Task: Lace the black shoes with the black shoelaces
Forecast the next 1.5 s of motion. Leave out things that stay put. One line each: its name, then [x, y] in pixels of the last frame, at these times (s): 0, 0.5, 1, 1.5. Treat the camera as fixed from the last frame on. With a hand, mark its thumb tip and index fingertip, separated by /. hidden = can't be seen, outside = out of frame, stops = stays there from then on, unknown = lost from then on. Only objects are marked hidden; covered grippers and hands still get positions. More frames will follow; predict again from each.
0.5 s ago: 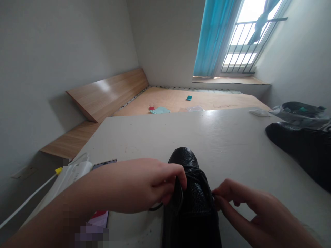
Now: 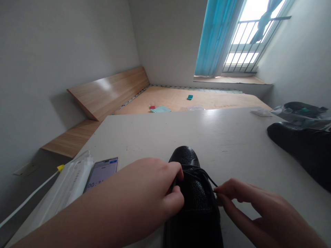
black shoelace: [202, 172] [195, 172] [198, 173] hidden
left hand: [179, 190]/[176, 200] [183, 185]/[177, 203] [182, 186]/[177, 201] unknown
right hand: [220, 197]/[219, 205] [219, 198]/[204, 180] [218, 193]/[210, 204] unknown

